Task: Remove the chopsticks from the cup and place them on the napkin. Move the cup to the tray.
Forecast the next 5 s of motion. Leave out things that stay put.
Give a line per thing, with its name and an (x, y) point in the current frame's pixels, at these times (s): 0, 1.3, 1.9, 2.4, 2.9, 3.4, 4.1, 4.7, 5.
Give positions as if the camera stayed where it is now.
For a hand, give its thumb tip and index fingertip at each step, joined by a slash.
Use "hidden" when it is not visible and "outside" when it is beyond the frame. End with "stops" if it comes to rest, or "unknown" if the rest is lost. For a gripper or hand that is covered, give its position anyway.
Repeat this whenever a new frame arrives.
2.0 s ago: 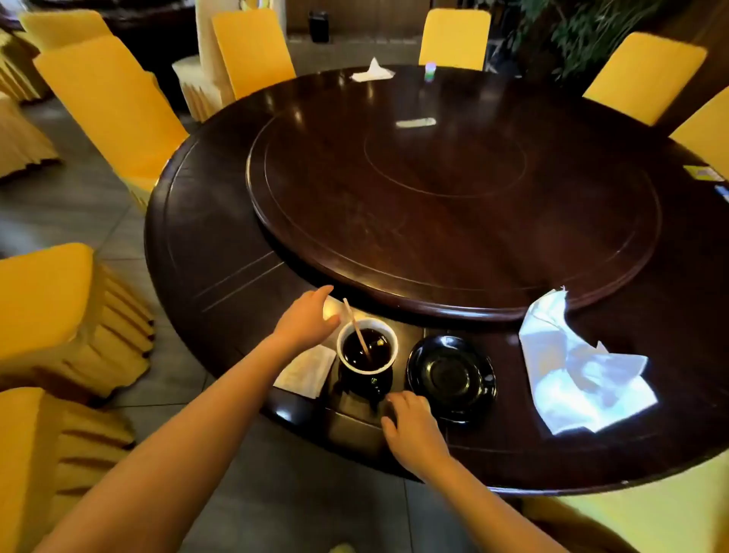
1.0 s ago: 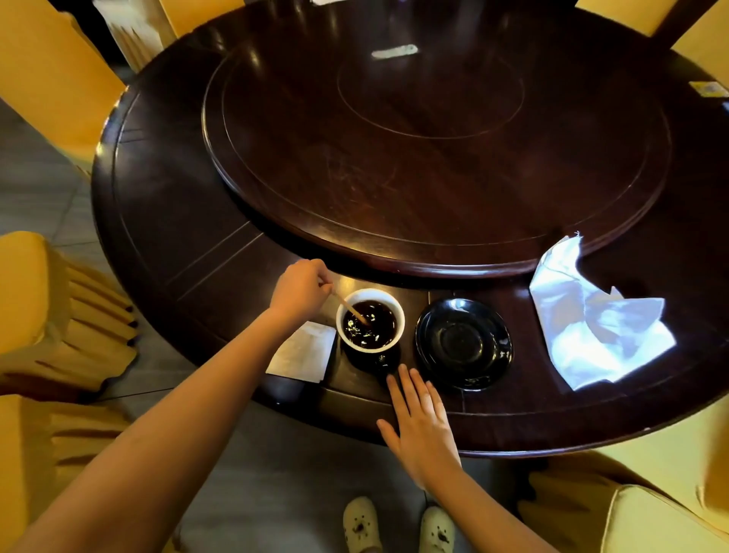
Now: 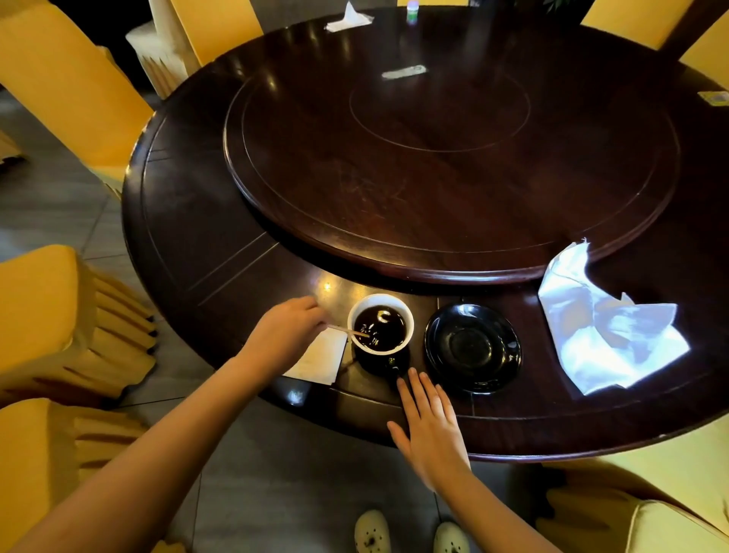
wooden stir stick (chopstick): (337, 328) (302, 370) stops
black coffee cup with white interior: (380, 330) (380, 330) (380, 330) (380, 330) (383, 331) (415, 336) (478, 343) stops
left hand: (327, 320)/(327, 319) (300, 391)/(299, 388) (309, 403)/(305, 394) (385, 423)/(373, 389) (394, 426)/(375, 383) (396, 428)/(376, 382) (399, 423)/(371, 384) (445, 410)/(398, 374) (446, 411)/(401, 375)
right hand: (394, 410)/(410, 388) (391, 408)/(412, 391) (390, 419)/(405, 382) (384, 365)/(390, 368) (395, 360)/(393, 374) (442, 364)/(448, 381) (512, 361)/(520, 375) (515, 349)/(514, 351) (511, 349)/(508, 349)

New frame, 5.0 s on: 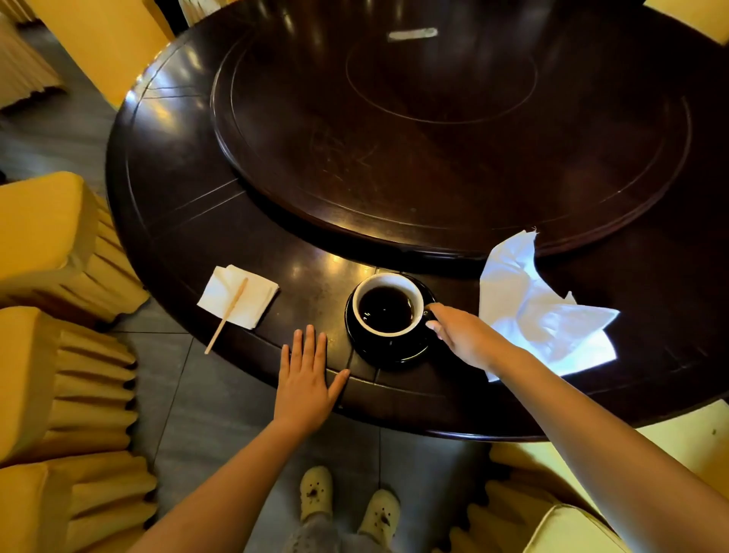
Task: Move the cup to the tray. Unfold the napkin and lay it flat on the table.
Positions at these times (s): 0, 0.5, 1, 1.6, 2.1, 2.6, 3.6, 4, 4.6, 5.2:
white cloth napkin: (540, 311) (540, 311) (522, 324) (601, 342) (578, 327) (668, 365) outside outside outside (594, 290)
left hand: (345, 369)/(318, 332) (346, 368)/(320, 333) (330, 325)/(323, 309) (596, 297)/(592, 295) (617, 213)/(601, 241) outside outside (604, 188)/(607, 205) outside (527, 152)/(512, 172)
right hand: (424, 323)/(427, 325) (515, 326)/(539, 311) (543, 315)/(541, 320) (657, 251)/(662, 240) (703, 327)/(701, 326) outside outside outside outside outside

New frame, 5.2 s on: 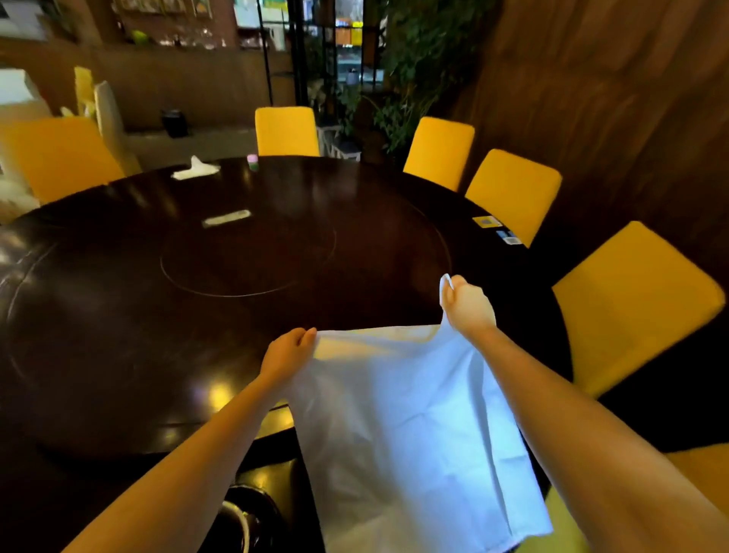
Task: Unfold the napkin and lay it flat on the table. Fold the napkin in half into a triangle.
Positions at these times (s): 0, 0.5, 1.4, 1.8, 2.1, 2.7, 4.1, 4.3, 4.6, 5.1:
white cloth napkin: (412, 433) (363, 372) (373, 385) (372, 387) (371, 388) (373, 388) (369, 378) (364, 383) (332, 372) (324, 365)
left hand: (313, 328)/(304, 351) (270, 314)/(268, 320) (308, 335)/(287, 321) (344, 360)/(330, 339) (329, 369)/(309, 350) (381, 462)/(357, 447) (413, 363)/(414, 373) (351, 340)/(352, 350) (276, 336)/(280, 339) (259, 358)/(263, 357)
right hand: (447, 277)/(453, 291) (406, 267)/(406, 254) (409, 306)/(407, 289) (357, 372)/(349, 351) (394, 368)/(388, 346) (396, 463)/(391, 429) (402, 335)/(396, 339) (361, 313)/(354, 316) (280, 303)/(282, 308) (260, 324)/(265, 329)

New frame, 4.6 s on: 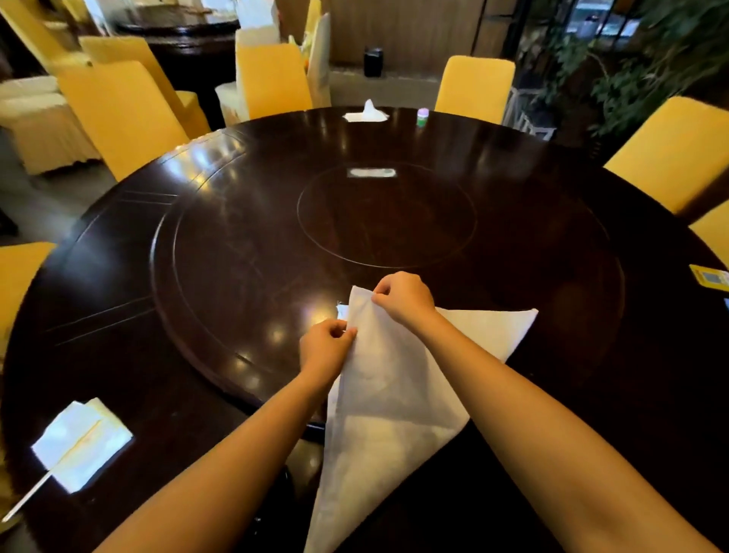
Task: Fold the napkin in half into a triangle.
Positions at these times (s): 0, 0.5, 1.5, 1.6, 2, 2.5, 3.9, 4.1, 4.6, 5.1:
white cloth napkin: (395, 393) (395, 374) (410, 382) (410, 383) (405, 380) (400, 373) (400, 393) (402, 386) (407, 356) (406, 357)
left hand: (354, 327)/(356, 332) (336, 335)/(339, 337) (375, 336)/(361, 311) (376, 336)/(362, 310) (389, 357)/(377, 328) (382, 508)/(384, 463) (318, 491)/(338, 465) (324, 412)/(336, 403) (335, 306)/(338, 308) (338, 298)/(342, 288)
right hand: (373, 293)/(374, 298) (352, 300)/(355, 306) (481, 323)/(491, 301) (497, 319)/(511, 299) (398, 383)/(393, 350) (399, 382)/(394, 349) (415, 482)/(412, 463) (415, 464)/(418, 457) (427, 401)/(429, 404) (433, 380)/(438, 368)

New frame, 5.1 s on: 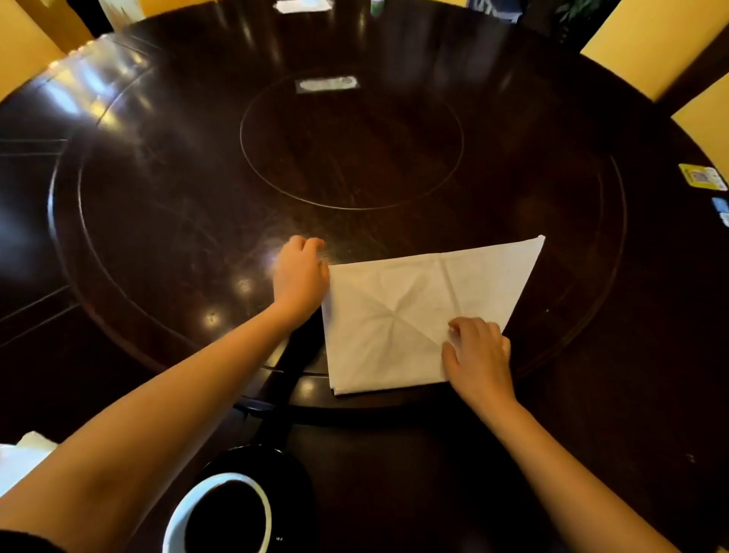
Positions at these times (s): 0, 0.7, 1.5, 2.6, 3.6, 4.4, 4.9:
white cloth napkin: (413, 317) (418, 322) (418, 316) (392, 321) (406, 327) stops
left hand: (321, 258)/(323, 245) (374, 308)/(356, 274) (394, 302)/(379, 273) (339, 261)/(343, 255) (368, 296)/(365, 265) (387, 294)/(380, 262) (389, 294)/(380, 262)
right hand: (447, 339)/(449, 324) (467, 345)/(480, 309) (483, 248)/(491, 257) (468, 351)/(472, 335) (383, 309)/(396, 276) (397, 270)/(409, 245) (460, 300)/(475, 272)

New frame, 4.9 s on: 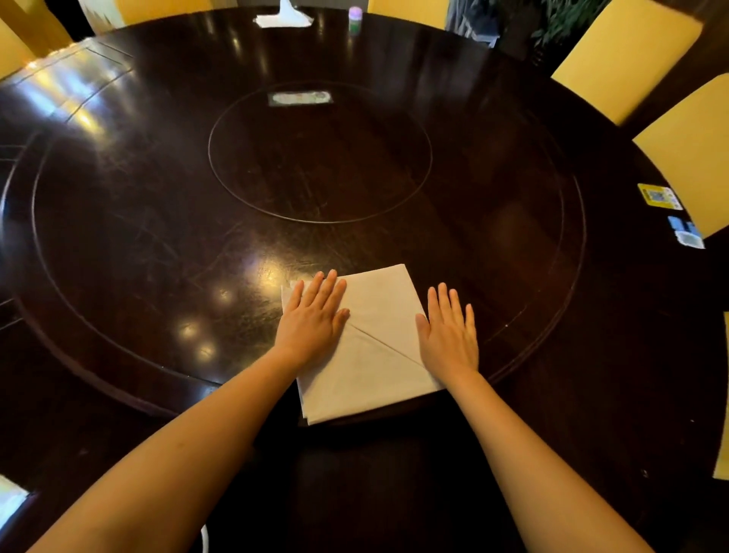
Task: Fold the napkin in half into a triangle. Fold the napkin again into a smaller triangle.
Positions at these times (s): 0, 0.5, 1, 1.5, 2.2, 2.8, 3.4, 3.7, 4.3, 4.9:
white cloth napkin: (361, 341) (359, 341) (347, 348) (352, 327) (347, 322) (348, 323) (350, 317) (357, 346) stops
left hand: (348, 309)/(341, 276) (415, 390)/(402, 335) (397, 363)/(403, 333) (351, 303)/(375, 311) (322, 265)/(332, 270) (285, 318)/(297, 296) (267, 327)/(268, 325) (257, 332)/(269, 329) (289, 357)/(297, 341) (300, 374)/(314, 359)
right hand: (420, 315)/(436, 287) (426, 349)/(430, 352) (404, 336)/(407, 342) (420, 303)/(403, 270) (395, 291)/(399, 289) (413, 296)/(408, 291) (436, 308)/(428, 311) (442, 314)/(427, 315) (434, 317)/(419, 307) (439, 319)/(416, 320)

